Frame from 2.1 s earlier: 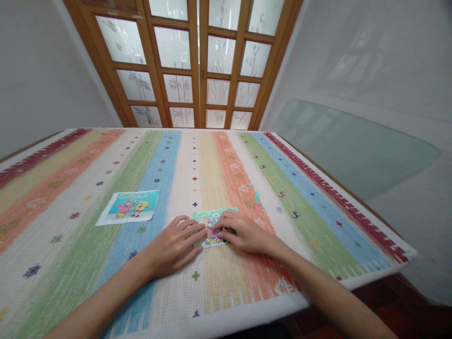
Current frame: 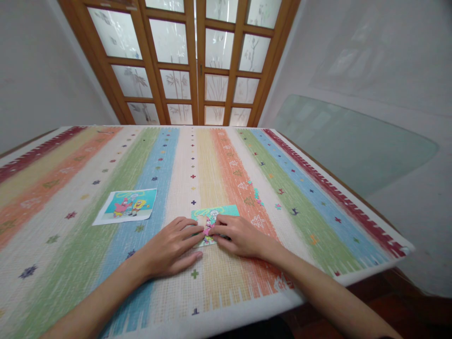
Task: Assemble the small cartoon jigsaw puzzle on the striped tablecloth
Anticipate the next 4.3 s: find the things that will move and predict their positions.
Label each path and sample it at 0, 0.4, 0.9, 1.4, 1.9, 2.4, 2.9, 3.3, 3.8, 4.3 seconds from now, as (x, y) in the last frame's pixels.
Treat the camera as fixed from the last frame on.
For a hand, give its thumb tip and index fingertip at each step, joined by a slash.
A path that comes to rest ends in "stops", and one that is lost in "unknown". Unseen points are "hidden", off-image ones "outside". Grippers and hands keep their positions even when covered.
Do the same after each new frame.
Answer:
left hand: (201, 252)/(210, 238) (200, 252)/(211, 238) (201, 252)/(212, 239) (202, 254)/(212, 239) (202, 254)/(212, 240) (202, 253)/(213, 240) (200, 251)/(212, 241) (200, 250)/(211, 240) (198, 243)/(205, 240) (184, 232)/(202, 229)
right hand: (215, 238)/(211, 237) (215, 237)/(210, 237) (215, 238)/(209, 238) (214, 238)/(208, 238) (213, 238)/(208, 237) (213, 239)/(207, 238) (253, 200)/(255, 204) (263, 206)/(261, 207) (261, 205)/(262, 207) (260, 206)/(258, 207)

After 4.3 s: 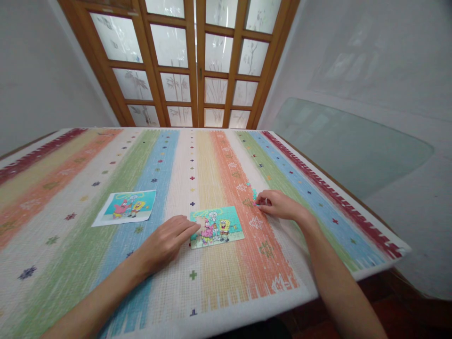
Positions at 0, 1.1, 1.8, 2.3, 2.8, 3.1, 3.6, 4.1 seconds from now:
turquoise jigsaw piece: (255, 196) (270, 196) (273, 204) (271, 204) (270, 205) stops
right hand: (259, 207)/(256, 208) (272, 200)/(268, 198) (273, 209)/(276, 208) (273, 209)/(273, 208) (268, 210)/(274, 208) (267, 211)/(275, 209) (267, 209)/(272, 206) (268, 209)/(271, 205)

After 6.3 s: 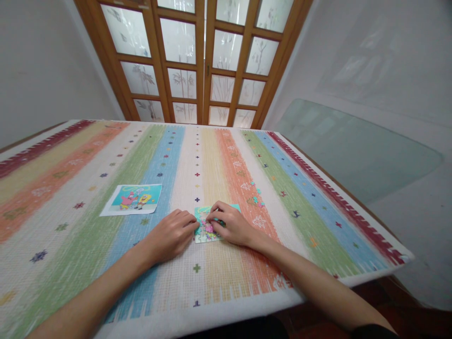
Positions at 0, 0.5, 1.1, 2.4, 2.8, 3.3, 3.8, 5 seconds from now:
turquoise and pink jigsaw piece: (253, 184) (253, 184) (253, 184) (253, 183) (252, 184) (246, 186) (211, 214) (206, 217)
right hand: (212, 223)/(206, 225) (213, 225)/(204, 226) (213, 224)/(204, 225) (255, 186)/(252, 184) (254, 186)/(251, 186) (248, 187)/(249, 187) (214, 217)/(212, 218) (211, 233)/(206, 224)

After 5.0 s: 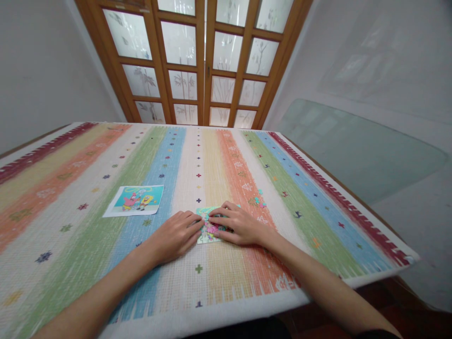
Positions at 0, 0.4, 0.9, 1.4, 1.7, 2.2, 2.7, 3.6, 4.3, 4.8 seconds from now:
turquoise patterned jigsaw piece: (263, 205) (263, 205) (263, 205) (263, 205) (263, 205) (263, 205) (262, 203) (260, 201) (231, 219) (219, 223)
right hand: (214, 234)/(208, 225) (213, 234)/(207, 224) (216, 230)/(211, 218) (216, 231)/(211, 219) (216, 231)/(212, 220) (220, 226)/(215, 217) (263, 205)/(261, 204) (261, 209)/(261, 208) (233, 218)/(232, 219) (219, 224)/(219, 224)

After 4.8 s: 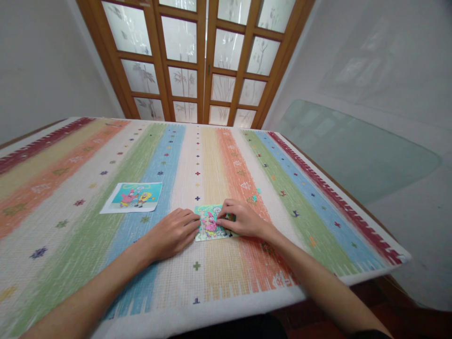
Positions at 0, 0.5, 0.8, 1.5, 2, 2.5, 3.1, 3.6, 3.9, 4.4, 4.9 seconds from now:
turquoise patterned jigsaw piece: (217, 220) (209, 218) (206, 219) (204, 220) (204, 218) (204, 218) hidden hidden hidden hidden hidden
turquoise jigsaw piece: (254, 199) (254, 199) (254, 199) (254, 199) (254, 199) (254, 199) (221, 220) (210, 224) (208, 224) (202, 224) (202, 227)
left hand: (199, 230)/(203, 228) (198, 230)/(203, 229) (198, 230)/(203, 229) (198, 229)/(203, 229) (198, 230)/(203, 229) (197, 230)/(203, 228) (197, 230)/(201, 230) (197, 231)/(202, 229) (197, 230)/(201, 229) (197, 233)/(202, 231) (194, 242)/(207, 241)
right hand: (217, 222)/(217, 221) (210, 222)/(209, 221) (207, 223)/(208, 221) (206, 223)/(208, 223) (224, 207)/(222, 209) (252, 200)/(254, 198) (221, 220)/(225, 217) (215, 234)/(213, 236) (216, 234)/(209, 238) (211, 241)/(207, 239) (208, 246)/(204, 239)

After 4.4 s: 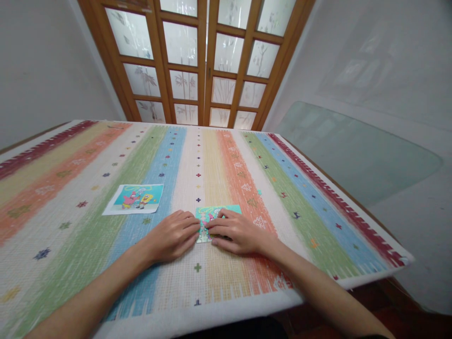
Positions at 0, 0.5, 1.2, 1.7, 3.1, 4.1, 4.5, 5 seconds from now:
turquoise jigsaw piece: (259, 192) (259, 192) (259, 192) (260, 190) (215, 214) (202, 215) stops
left hand: (198, 234)/(203, 233) (195, 244)/(208, 242) (197, 243)/(206, 241) (196, 245)/(210, 239) (202, 248)/(210, 240) (200, 230)/(206, 224) (200, 232)/(208, 224) (204, 241)/(208, 225)
right hand: (212, 242)/(208, 241) (209, 247)/(205, 241) (222, 220)/(217, 216) (259, 193)/(257, 192) (220, 220)/(216, 221) (208, 235)/(200, 224) (205, 242)/(200, 223) (207, 246)/(199, 222)

